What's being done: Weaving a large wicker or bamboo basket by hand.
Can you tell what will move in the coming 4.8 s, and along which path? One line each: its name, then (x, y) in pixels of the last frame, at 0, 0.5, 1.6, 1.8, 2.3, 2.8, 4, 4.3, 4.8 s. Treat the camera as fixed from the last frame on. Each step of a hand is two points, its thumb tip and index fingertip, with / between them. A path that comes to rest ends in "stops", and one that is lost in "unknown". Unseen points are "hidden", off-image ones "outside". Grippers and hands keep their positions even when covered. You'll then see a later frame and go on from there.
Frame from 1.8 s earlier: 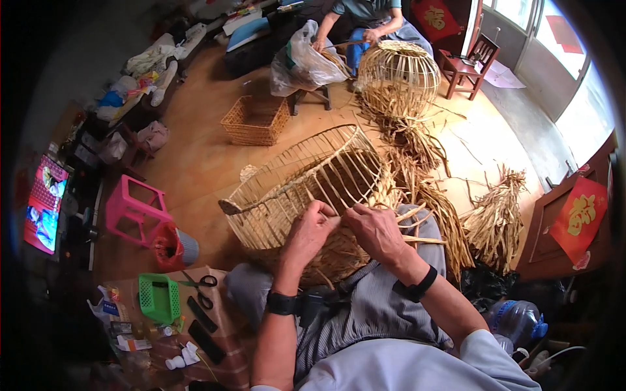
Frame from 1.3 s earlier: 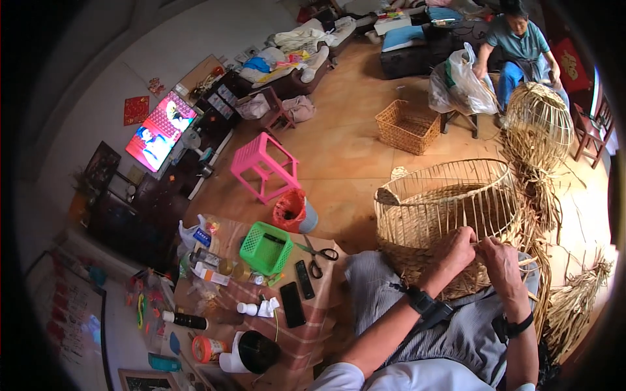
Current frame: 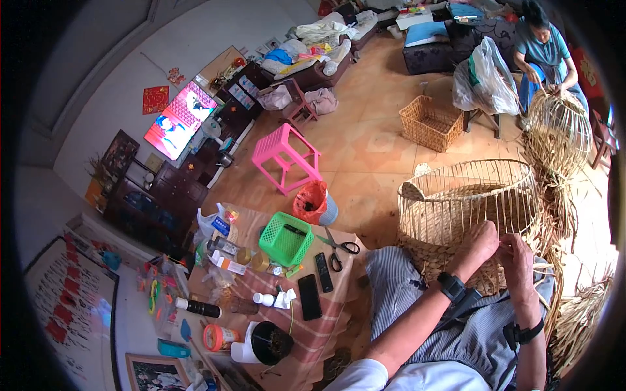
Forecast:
dried straw weaving strand: (540, 266) (541, 267) (537, 267) (502, 256) (505, 260) (506, 267) (502, 256) (508, 218) (512, 213)
left hand: (490, 239)/(491, 240) (490, 239)/(488, 240) (483, 233)/(485, 231) (485, 230)/(487, 220) (491, 231)/(494, 214) (486, 229)/(487, 229) stops
right hand: (501, 251)/(503, 241) (501, 257)/(498, 248) (499, 251)/(500, 247) (504, 238)/(503, 231) (502, 233)/(504, 231) (504, 230)/(504, 225) (501, 238)/(505, 226) (511, 222)/(513, 214) (519, 212)/(512, 214)

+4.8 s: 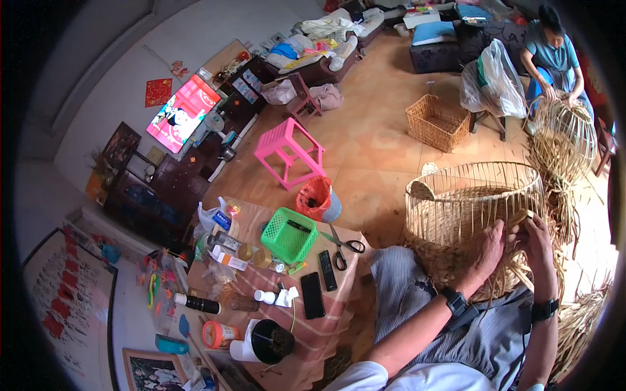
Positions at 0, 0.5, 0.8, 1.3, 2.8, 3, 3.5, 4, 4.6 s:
dried straw weaving strand: (520, 217) (521, 215) (523, 213) (539, 204) (523, 222) (524, 224) (524, 226) (528, 229) (525, 253)
left hand: (499, 232)/(499, 229) (501, 232)/(498, 230) (501, 230)/(498, 229) (499, 236)/(497, 231) (495, 246)/(499, 238) (496, 250)/(500, 245) (498, 253)/(498, 245) (497, 249)/(497, 247) (484, 255)/(479, 252)
right hand: (528, 216)/(521, 218) (528, 211)/(527, 211) (523, 215)/(516, 223) (565, 193)/(564, 175) (513, 255)/(515, 244) (513, 258)/(515, 244) (511, 261)/(512, 249) (512, 259)/(513, 251) (488, 270)/(489, 260)

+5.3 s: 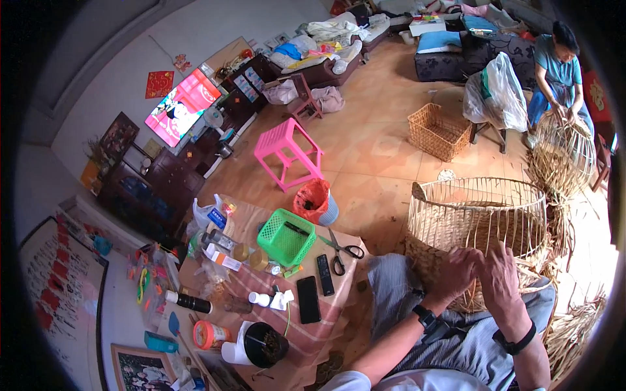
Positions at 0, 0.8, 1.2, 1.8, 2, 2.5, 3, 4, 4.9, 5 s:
large half-woven wicker basket: (477, 239) (479, 239) (477, 240) (490, 232) (489, 229) (494, 233) (486, 235) (484, 234) (477, 239) (483, 239)
dried straw weaving strand: (526, 266) (523, 267) (521, 269) (515, 265) (518, 266) (494, 258) (465, 231) (481, 261) (518, 281) (523, 278)
left hand: (482, 261)/(479, 255) (478, 258)/(478, 254) (476, 260)/(475, 257) (503, 262)/(507, 242) (501, 271)/(509, 253) (463, 214)/(464, 205) (419, 243)/(417, 233) (471, 264)/(473, 259) (479, 261)/(480, 241) (484, 264)/(485, 244)
right hand: (483, 270)/(481, 255) (483, 273)/(483, 264) (479, 270)/(483, 263) (460, 295)/(463, 278) (460, 292)/(459, 273) (467, 289)/(471, 274) (477, 278)/(479, 267) (467, 309)/(472, 297) (559, 300)/(564, 305) (567, 292)/(570, 297)

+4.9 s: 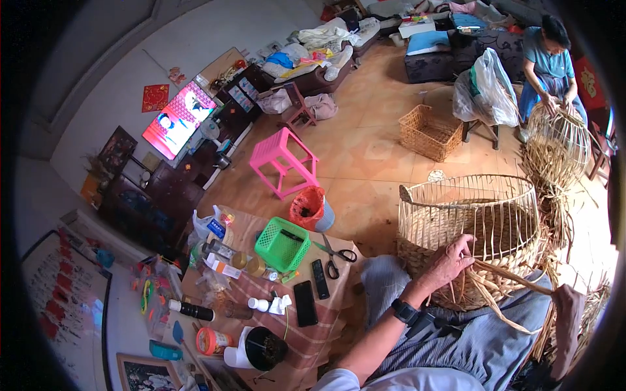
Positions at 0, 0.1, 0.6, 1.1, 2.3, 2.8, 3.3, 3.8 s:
large half-woven wicker basket: (469, 238) (476, 237) (475, 234) (474, 229) (482, 234) (480, 234) (482, 233) (481, 228)
dried straw weaving strand: (514, 277) (519, 274) (514, 269) (474, 277) (482, 278) (477, 275) (499, 279) (504, 273)
left hand: (472, 259)/(472, 239) (477, 261)/(477, 242) (473, 259)/(474, 241) (445, 260)/(442, 257) (430, 253)/(427, 232) (427, 250)/(425, 229) (450, 266)/(447, 256) (459, 261)/(458, 246)
right hand: (557, 294)/(563, 299) (566, 285)/(570, 290) (567, 274)/(568, 281) (514, 338)/(510, 340) (498, 343)/(503, 344) (514, 338)/(513, 340) (509, 333)/(508, 335) (511, 342)/(508, 341)

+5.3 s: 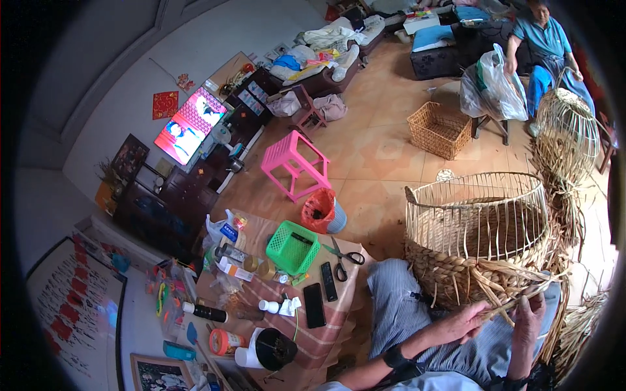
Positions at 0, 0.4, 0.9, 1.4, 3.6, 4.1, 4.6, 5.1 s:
long dried straw strip: (514, 301) (504, 299) (477, 288) (480, 293) (557, 266) (510, 250) (507, 241) (504, 241)
left hand: (486, 322)/(492, 313) (484, 304)/(483, 304) (462, 289)/(463, 279) (466, 290)/(468, 285) (481, 267)/(484, 258) (480, 262)/(479, 255) (476, 260)/(479, 255) (473, 264)/(476, 245)
right hand: (521, 297)/(526, 291) (515, 289)/(519, 287) (494, 289)/(490, 291) (493, 292)/(489, 296) unknown

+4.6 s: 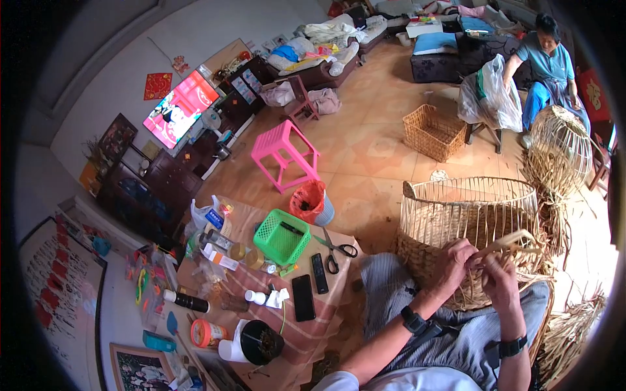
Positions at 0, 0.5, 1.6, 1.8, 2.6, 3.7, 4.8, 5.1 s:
long dried straw strip: (504, 241) (501, 241) (501, 229) (501, 238) (503, 242) (521, 271) (515, 266) (517, 268)
left hand: (473, 258)/(476, 253) (469, 262)/(474, 243) (483, 258)/(479, 254) (484, 253)/(480, 252) (488, 255)/(483, 255) (483, 253)/(477, 253) (480, 258)/(480, 252) (478, 275)/(489, 260)
right hand: (490, 260)/(488, 261) (516, 224)/(513, 226) (508, 228)/(509, 223) (515, 248)/(519, 243) (524, 268)/(519, 279) (573, 286)/(566, 288) (498, 307)/(501, 306) (505, 318)/(504, 326)

